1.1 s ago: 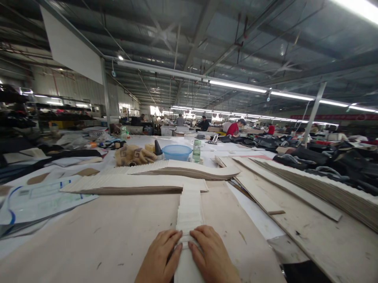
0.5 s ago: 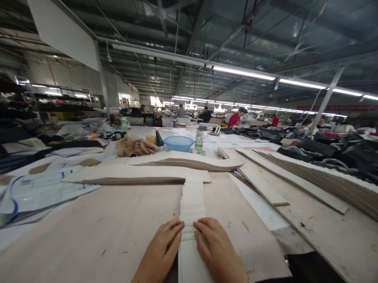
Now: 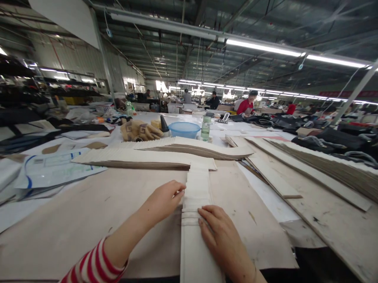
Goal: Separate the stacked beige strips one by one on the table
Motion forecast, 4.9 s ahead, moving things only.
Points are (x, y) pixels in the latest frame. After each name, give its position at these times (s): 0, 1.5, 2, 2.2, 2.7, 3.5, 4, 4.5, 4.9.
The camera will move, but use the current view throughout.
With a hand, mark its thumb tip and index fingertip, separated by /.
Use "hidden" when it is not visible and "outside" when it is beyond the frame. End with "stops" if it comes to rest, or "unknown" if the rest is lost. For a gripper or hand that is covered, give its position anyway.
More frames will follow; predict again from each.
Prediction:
left hand: (182, 193)/(186, 191) (197, 205)/(212, 198) (199, 205)/(210, 205) (200, 205)/(210, 206) (202, 212)/(207, 215) (191, 212)/(196, 203) (188, 212)/(192, 204) (187, 212)/(192, 207) (188, 210)/(194, 214)
right hand: (204, 221)/(198, 212) (205, 221)/(199, 213) (204, 222)/(199, 213) (205, 222)/(199, 212) (205, 222)/(199, 216) (201, 214)/(199, 200) (197, 215)/(193, 204) (197, 215)/(194, 207) (196, 215)/(195, 213)

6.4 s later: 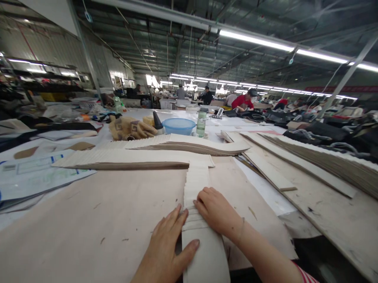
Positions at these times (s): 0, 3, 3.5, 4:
small bundle of beige strips: (207, 252) (170, 220) (147, 226) (122, 217)
left hand: (190, 242)/(186, 214) (179, 197)/(174, 206) (164, 209)/(159, 208) (147, 202)/(151, 195)

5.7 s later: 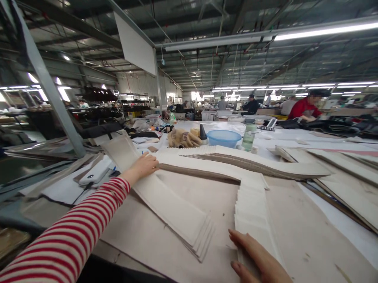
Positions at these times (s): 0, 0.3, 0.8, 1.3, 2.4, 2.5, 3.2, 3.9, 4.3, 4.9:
staggered stack of beige strips: (255, 224) (255, 224) (268, 256) outside (280, 282) (280, 282) outside (276, 282) outside outside
left hand: (164, 166)/(160, 167) (209, 203)/(214, 200) (260, 275)/(266, 267) outside (256, 257)/(257, 235) (256, 257)/(258, 235) (249, 254)/(263, 238) (252, 246)/(269, 248) (266, 249)/(273, 247) (269, 251)/(276, 258)

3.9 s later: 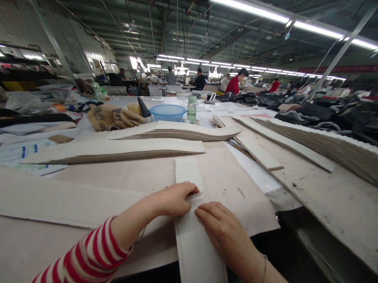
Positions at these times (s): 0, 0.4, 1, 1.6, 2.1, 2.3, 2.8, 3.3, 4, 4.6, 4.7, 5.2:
left hand: (186, 206)/(200, 200) (197, 202)/(203, 198) (199, 203)/(204, 205) (197, 206)/(206, 205) (190, 210)/(193, 201) (192, 210)/(194, 200) (182, 212)/(186, 202) (182, 211)/(187, 210) (176, 197)/(174, 210) (179, 205)/(175, 213) (175, 206)/(171, 215) (181, 190)/(180, 184)
right hand: (204, 220)/(194, 215) (203, 221)/(193, 211) (203, 220)/(194, 212) (203, 215)/(198, 218) (200, 209)/(196, 195) (196, 211)/(193, 200) (196, 210)/(188, 203) (195, 211)/(189, 207) (191, 219)/(188, 212) (198, 214)/(194, 207) (200, 215)/(195, 206) (201, 218)/(195, 206)

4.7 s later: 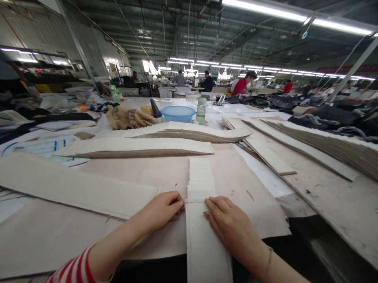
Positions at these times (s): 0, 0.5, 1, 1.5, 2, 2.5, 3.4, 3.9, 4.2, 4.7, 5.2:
left hand: (185, 202)/(181, 210) (191, 187)/(189, 182) (196, 189)/(190, 188) (198, 187)/(198, 182) (199, 194)/(207, 185) (199, 196)/(209, 192) (205, 197)/(210, 198) (206, 198)/(213, 200) (193, 199)/(203, 191) (190, 200)/(195, 193) (192, 198)/(195, 200)
right hand: (209, 212)/(204, 203) (209, 215)/(204, 203) (210, 216)/(204, 204) (210, 216)/(204, 203) (210, 218)/(204, 203) (211, 224)/(205, 209) (210, 222)/(205, 207) (213, 207)/(207, 208) (210, 203)/(205, 193) (209, 203)/(196, 194) (207, 203)/(197, 198)

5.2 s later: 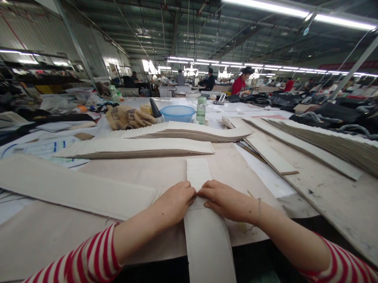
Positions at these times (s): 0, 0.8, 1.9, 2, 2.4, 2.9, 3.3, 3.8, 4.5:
left hand: (192, 199)/(195, 201) (181, 198)/(189, 191) (195, 186)/(190, 189) (198, 187)/(194, 188) (203, 190)/(211, 183) (202, 189)/(213, 185) (205, 190)/(214, 188) (205, 199)/(214, 194) (189, 191)/(200, 186)
right hand: (207, 204)/(197, 199) (209, 206)/(197, 198) (207, 210)/(199, 200) (207, 212)/(200, 200) (206, 213)/(200, 200) (207, 213)/(202, 200) (207, 213)/(202, 200) (209, 209)/(203, 201) (205, 200)/(202, 179)

